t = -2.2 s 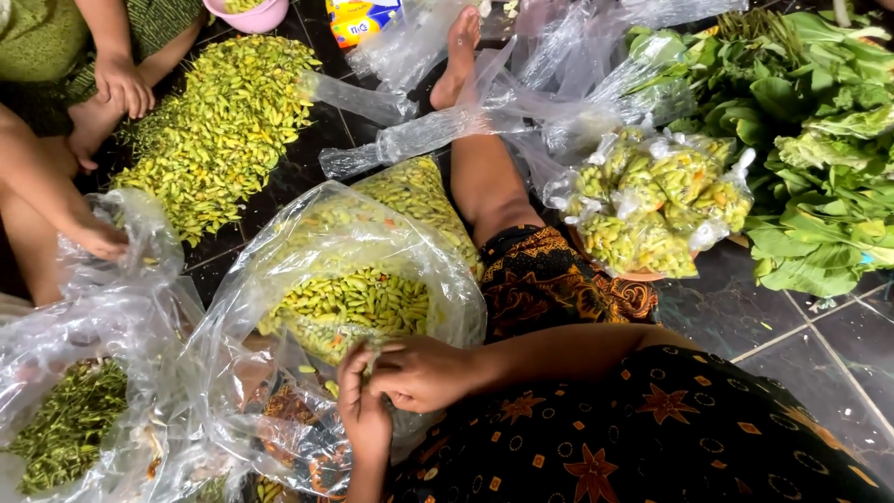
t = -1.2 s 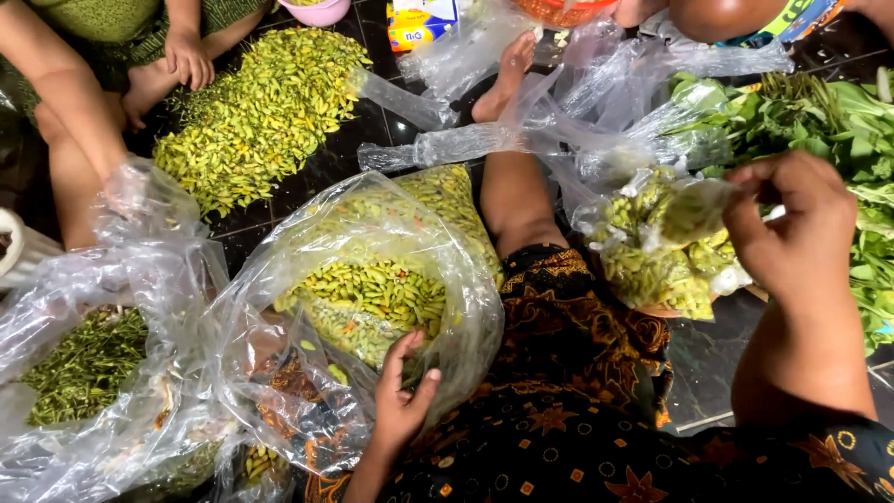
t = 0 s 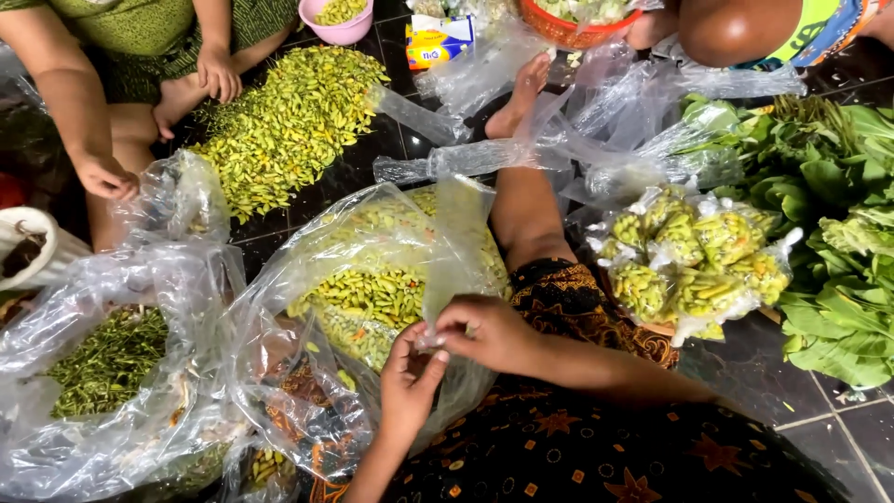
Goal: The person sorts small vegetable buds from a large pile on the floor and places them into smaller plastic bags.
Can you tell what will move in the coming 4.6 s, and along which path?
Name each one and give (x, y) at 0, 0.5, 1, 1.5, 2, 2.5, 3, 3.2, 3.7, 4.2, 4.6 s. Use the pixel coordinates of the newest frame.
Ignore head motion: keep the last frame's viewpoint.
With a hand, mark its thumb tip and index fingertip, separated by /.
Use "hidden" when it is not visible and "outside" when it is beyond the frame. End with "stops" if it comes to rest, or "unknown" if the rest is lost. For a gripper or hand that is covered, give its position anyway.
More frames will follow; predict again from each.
small clear plastic bag: (454, 265) (381, 289) (393, 364) (384, 353) (395, 348) (382, 355) (386, 349) (379, 374) (280, 374) (356, 284) (323, 324)
left hand: (442, 359)/(426, 326) (413, 382)/(409, 367) (385, 378)/(387, 364) (382, 375)/(387, 362) (377, 371)/(390, 364) (386, 369)/(383, 355) (414, 382)/(376, 342) (394, 382)/(364, 334) (314, 355)/(263, 347) (381, 294)/(351, 280) (357, 314)/(322, 316)
right hand: (450, 332)/(449, 323) (431, 342)/(420, 341) (419, 379)/(424, 372) (418, 375)/(411, 368) (419, 367)/(418, 365) (404, 377)/(390, 379) (417, 347)/(414, 347) (398, 377)/(389, 377) (365, 309)/(348, 290) (411, 338)/(388, 305) (439, 317)/(418, 304)

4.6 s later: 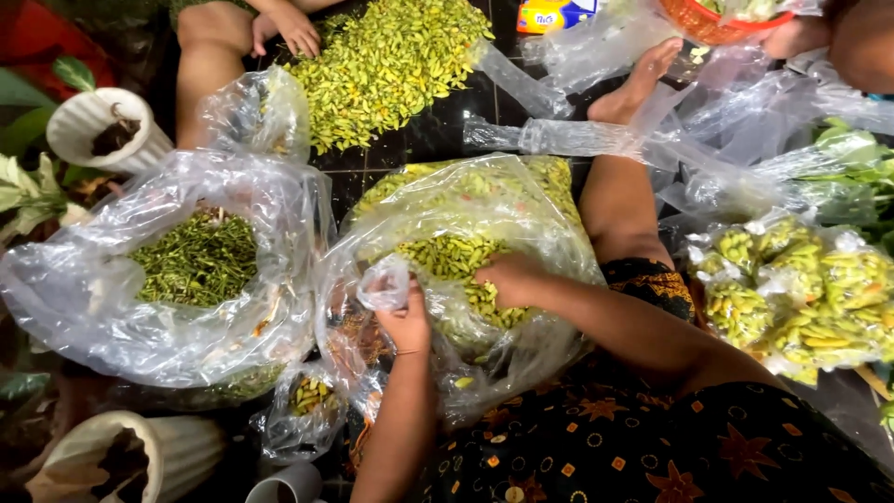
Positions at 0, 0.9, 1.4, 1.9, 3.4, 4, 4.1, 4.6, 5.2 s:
small clear plastic bag: (386, 285) (453, 282) (460, 290) (452, 292) (430, 322) (432, 322) (424, 322) (441, 319) (425, 304)
handful of green chilies: (486, 292) (454, 267) (462, 293) (452, 292) hidden hidden hidden hidden hidden
left hand: (420, 282)/(385, 277) (483, 289)/(445, 255) (485, 301)/(439, 250) (477, 306)/(426, 264) (461, 322)/(408, 282) (461, 320)/(410, 282) (452, 314)/(405, 284) (458, 316)/(413, 301) (448, 305)/(391, 281)
right hand: (495, 302)/(476, 285) (457, 292)/(439, 275) (473, 286)/(454, 289) (497, 317)/(475, 287) (450, 314)/(435, 310) (453, 316)/(455, 321) (448, 319)/(452, 323) (455, 319)/(451, 299) (443, 289)/(434, 270)

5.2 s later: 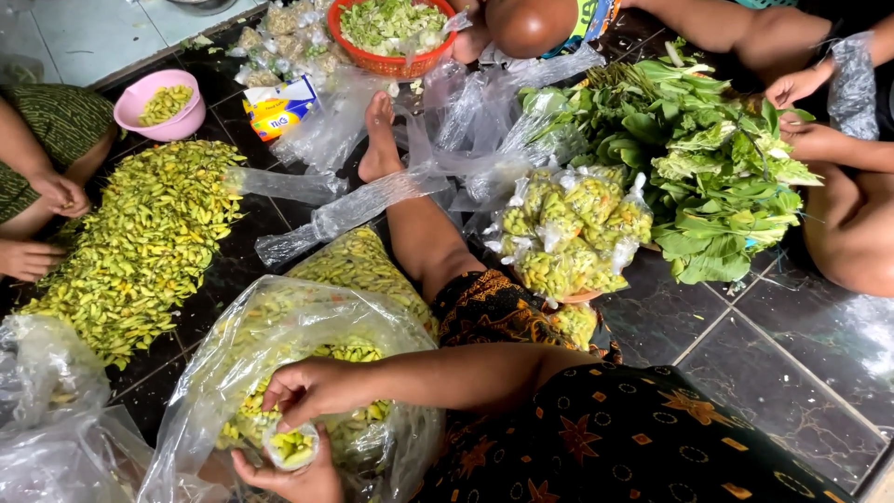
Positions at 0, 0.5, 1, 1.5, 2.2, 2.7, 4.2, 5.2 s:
small clear plastic bag: (292, 446) (284, 453) (300, 441) (305, 432) (294, 425) (305, 418) (333, 435) (239, 430)
handful of green chilies: (292, 446) (284, 454) (302, 442) (306, 434) hidden hidden hidden hidden
left hand: (319, 427)/(237, 452) (309, 432)/(269, 444) (321, 427)/(286, 426) (331, 419)/(281, 416) (320, 411)/(274, 408) (339, 408)/(274, 396) (361, 420)/(365, 419) (240, 423)/(245, 421)
right hand: (288, 428)/(273, 413) (383, 407)/(341, 381) (395, 413)/(359, 399) (379, 410)/(364, 412) (293, 435)/(267, 437) (315, 409)/(306, 402) (320, 432)/(305, 442) (342, 414)/(346, 430)

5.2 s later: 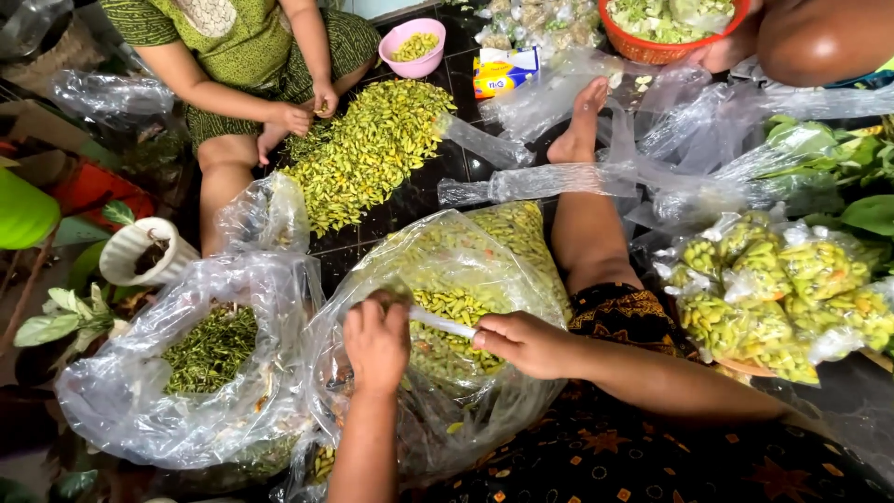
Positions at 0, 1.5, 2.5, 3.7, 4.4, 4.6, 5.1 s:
small clear plastic bag: (405, 309) (460, 369) (457, 379) (799, 212) (777, 186) stops
left hand: (406, 305)/(409, 305) (465, 379)/(469, 361) (456, 391)/(450, 355) (511, 391)/(487, 345) (509, 396)/(507, 372) (505, 403)/(502, 379) (473, 366)/(443, 325)
right hand: (482, 337)/(479, 351) (476, 357)/(473, 354) (474, 389)/(482, 395) (783, 227)/(794, 212) (614, 214)/(615, 189) (607, 201)/(626, 179) (483, 328)/(488, 324)

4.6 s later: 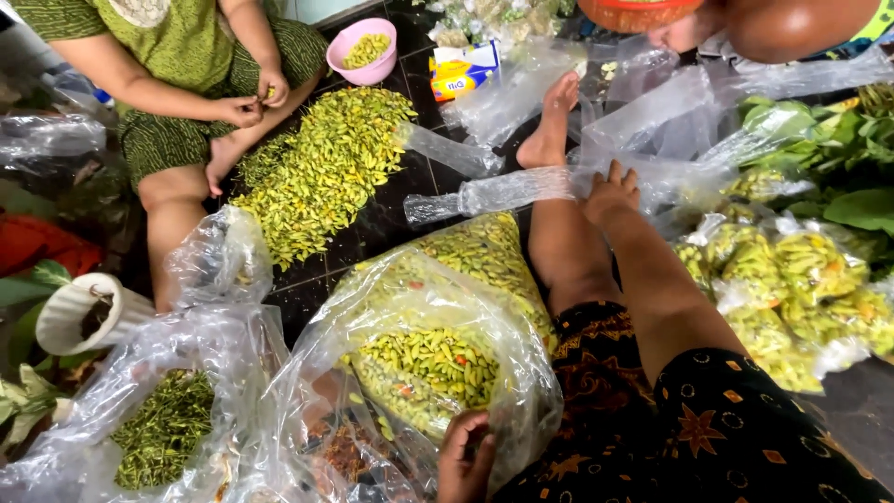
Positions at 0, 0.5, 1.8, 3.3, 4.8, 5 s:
small clear plastic bag: hidden (468, 294) (434, 331) (429, 394) (418, 443) (363, 432)
left hand: (494, 441)/(489, 416) (455, 412)/(418, 367) (455, 410)/(451, 392) (438, 423)/(443, 412) (439, 448)/(410, 390) (395, 421)/(351, 398)
right hand: (585, 200)/(602, 173) (458, 375)/(462, 373) (473, 390)/(465, 382) (460, 403)/(461, 405) (437, 443)/(442, 447) (419, 362)/(413, 352)

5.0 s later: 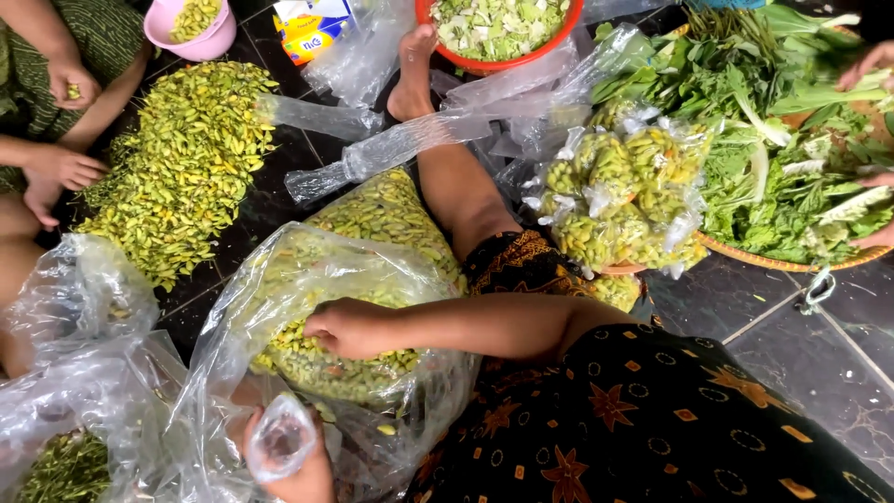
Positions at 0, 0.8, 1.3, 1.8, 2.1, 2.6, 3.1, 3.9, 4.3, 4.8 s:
small clear plastic bag: (282, 439) (316, 405) (306, 415) (314, 401) (309, 403) (315, 396) (333, 377) (320, 384) (320, 376) (319, 375)
handful of green chilies: hidden hidden hidden hidden hidden (387, 346) (290, 372) (319, 386) hidden hidden
left hand: (315, 416)/(259, 410) (340, 380)/(302, 377) (331, 385)/(295, 382) (340, 376)/(321, 376) (334, 377)/(310, 376) (339, 368)/(299, 372) (356, 366)/(318, 356) (355, 371)/(295, 369) stops
right hand: (326, 350)/(317, 342) (372, 349)/(361, 320) (399, 382)/(371, 339) (399, 365)/(379, 342) (405, 363)/(387, 349) (395, 362)/(379, 349) (309, 389)/(281, 377) (383, 369)/(361, 340) (396, 371)/(372, 349) (391, 349)/(374, 340)

